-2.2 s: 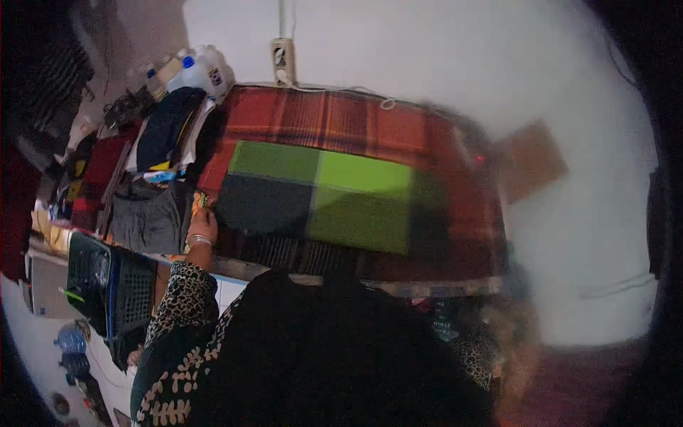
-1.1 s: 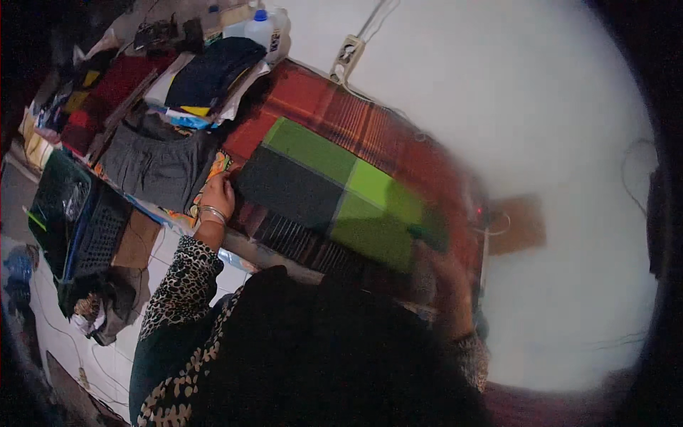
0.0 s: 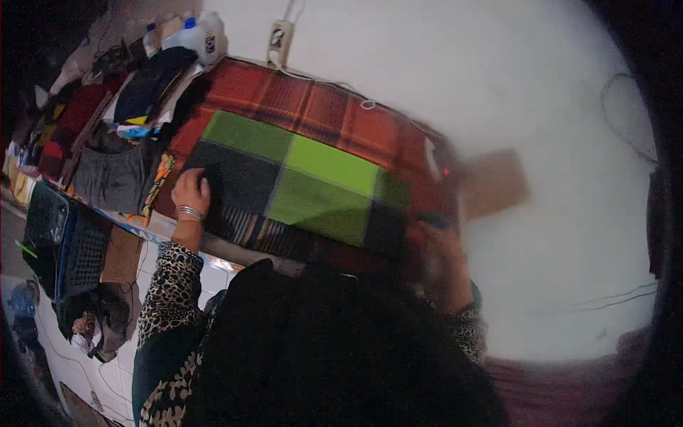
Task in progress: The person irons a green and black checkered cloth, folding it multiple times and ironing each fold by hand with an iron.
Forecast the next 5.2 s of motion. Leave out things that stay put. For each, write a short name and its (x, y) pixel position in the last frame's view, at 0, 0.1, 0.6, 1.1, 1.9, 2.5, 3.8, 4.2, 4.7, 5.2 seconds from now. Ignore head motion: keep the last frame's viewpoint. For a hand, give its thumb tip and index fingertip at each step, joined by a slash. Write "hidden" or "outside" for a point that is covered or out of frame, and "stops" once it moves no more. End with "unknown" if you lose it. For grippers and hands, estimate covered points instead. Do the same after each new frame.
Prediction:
clothes iron: (439, 160) (439, 160) (439, 160) (439, 160) (346, 170) (302, 220) (364, 223) (388, 185) (369, 215) (337, 163)
white spray bottle with teal trigger head: (425, 248) (420, 251) (486, 259) (479, 252) stops
left hand: (203, 181)/(200, 169) (226, 181)/(224, 167) unknown
right hand: (424, 227)/(419, 220) (420, 229)/(417, 222) (503, 232)/(501, 231) (404, 216)/(405, 217) (341, 162)/(346, 151) (293, 223)/(310, 211) (368, 224)/(384, 214) (386, 173)/(396, 164) (367, 213)/(377, 200) (324, 152)/(342, 142)

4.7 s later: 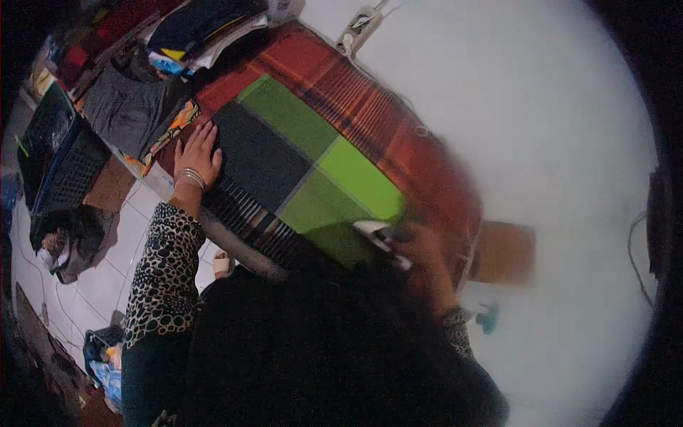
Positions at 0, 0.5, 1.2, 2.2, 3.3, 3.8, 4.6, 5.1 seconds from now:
green and black checkered cloth: (309, 173) (309, 173) (309, 173) (309, 173) (309, 173) (309, 173) (323, 180) (306, 164)
clothes iron: (386, 241) (378, 181) (324, 155) (330, 200) (462, 228) stops
left hand: (215, 151)/(213, 127) (213, 150)/(211, 126) (200, 141)/(189, 119) (248, 164)/(240, 137) (332, 227)/(334, 198) (370, 209)/(372, 184) (333, 290)/(344, 266) (312, 195)/(310, 200)
right hand: (390, 243)/(402, 232) (373, 168)/(392, 163) (324, 149)/(340, 139) (332, 194)/(357, 190) (458, 208)/(470, 204) (406, 267)/(403, 269) (431, 224)/(427, 209) (345, 199)/(346, 194)

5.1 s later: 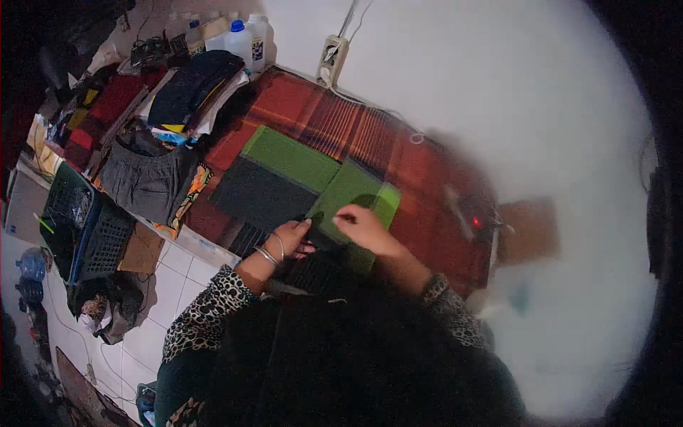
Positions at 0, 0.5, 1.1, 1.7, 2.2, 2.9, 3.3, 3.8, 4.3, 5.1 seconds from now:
clothes iron: (468, 213) (468, 213) (468, 213) (468, 213) (468, 213) (468, 213) (468, 213) (468, 213) (468, 213) (360, 236)
white spray bottle with teal trigger head: (498, 302) (498, 302) (498, 302) (498, 302) (498, 302) (490, 296) (424, 263) (482, 292) (489, 294) (489, 294)
left hand: (307, 223)/(309, 228) (295, 239)/(290, 236) (292, 238)/(288, 239) (293, 236)/(292, 237) (289, 239)/(283, 236) (302, 218)/(290, 213) (281, 222)/(279, 212) (337, 233)/(336, 216) (314, 250)/(313, 221) (251, 237)/(247, 219)
right hand: (336, 219)/(339, 215) (357, 207)/(368, 187) (379, 194)/(384, 184) (386, 192)/(395, 182) (482, 319)/(488, 322) (497, 279)/(505, 272) (402, 244)/(402, 236) (496, 265)/(496, 257) (472, 314)/(468, 318) (371, 238)/(381, 225)

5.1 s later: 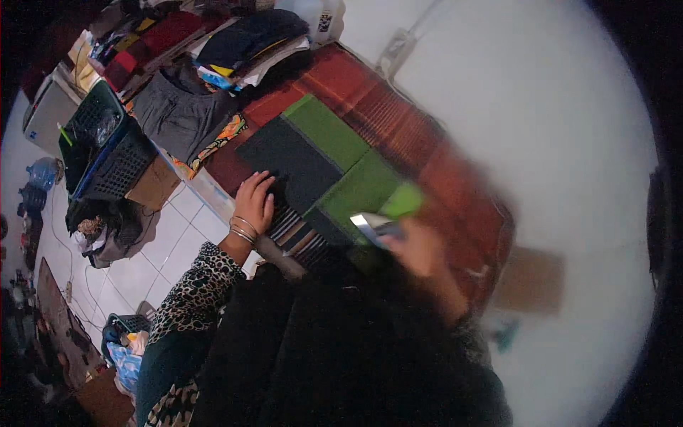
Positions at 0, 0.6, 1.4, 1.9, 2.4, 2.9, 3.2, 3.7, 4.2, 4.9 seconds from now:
green and black checkered cloth: (329, 176) (329, 176) (329, 176) (338, 179) (304, 144) (305, 151) (309, 157) (312, 155) (304, 147) (304, 147)
clothes iron: (379, 232) (401, 183) (463, 211) stops
left hand: (270, 198)/(271, 179) (274, 201)/(276, 183) (312, 211)/(311, 197) (353, 193)/(353, 167) (290, 92)/(305, 114) (300, 124)/(304, 116) (301, 126)/(300, 115) (303, 123)/(306, 110) (308, 144)/(314, 121) (292, 231)/(312, 207)
right hand: (389, 236)/(402, 227) (404, 164)/(417, 162) (439, 211)/(446, 208) (395, 224)/(393, 213) (293, 107)/(303, 111) (356, 130)/(369, 125) (364, 138)/(371, 146) (367, 142)/(375, 150) (343, 149)/(364, 138) (460, 344)/(472, 353)

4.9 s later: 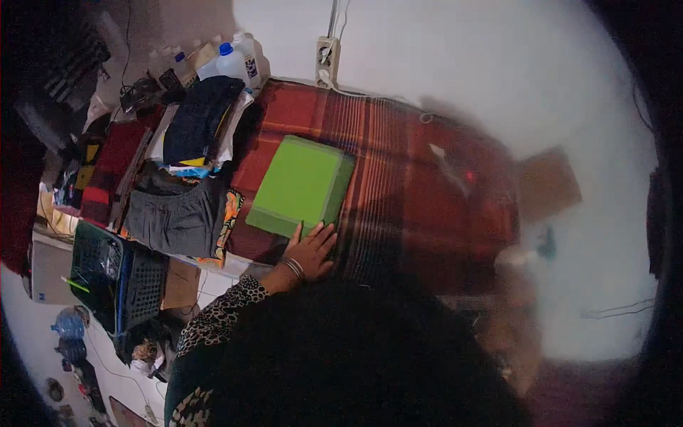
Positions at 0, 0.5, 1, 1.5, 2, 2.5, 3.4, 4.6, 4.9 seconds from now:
clothes iron: (457, 169) (457, 169) (457, 169) (457, 169) (457, 169) (456, 166) (304, 210) (305, 164) (385, 144)
white spray bottle with teal trigger head: (523, 254) (516, 250) (371, 204) (450, 213) (488, 234) hidden hidden hidden (421, 225)
left hand: (330, 262)/(334, 234) (261, 226)/(247, 208) (256, 227)/(240, 213) (262, 228)/(247, 212) (248, 236)/(235, 215) (247, 236)/(235, 219) (240, 239)/(227, 225) (252, 235)/(243, 224) (264, 209)/(252, 208)
right hand: (513, 270)/(527, 271) (525, 223)/(533, 219) (334, 197)/(334, 188) (441, 179)/(441, 167) (493, 243)/(498, 236) (445, 148)/(457, 144) (310, 198)/(322, 180) (323, 152)/(332, 137) (394, 139)/(403, 124)

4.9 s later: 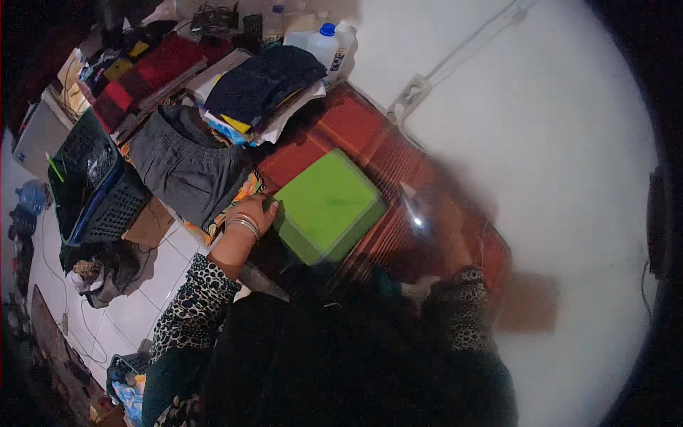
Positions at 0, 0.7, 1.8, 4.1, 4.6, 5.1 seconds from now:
green and black checkered cloth: (328, 206) (330, 204) (320, 219) stops
clothes iron: (419, 208) (434, 215) (434, 215) (322, 243) (288, 198) (320, 246)
white spray bottle with teal trigger head: (406, 288) hidden (408, 287) (478, 313) stops
left hand: (274, 205)/(261, 197) (287, 210)/(273, 195) (264, 238)/(260, 231) (268, 255)/(262, 254) (259, 250)/(256, 244) (260, 250)/(260, 243)
right hand: (422, 202)/(435, 192) (351, 165)/(356, 152) (388, 278)/(390, 257) (340, 248)/(358, 233) (303, 198)/(326, 185) (337, 255)/(358, 240)

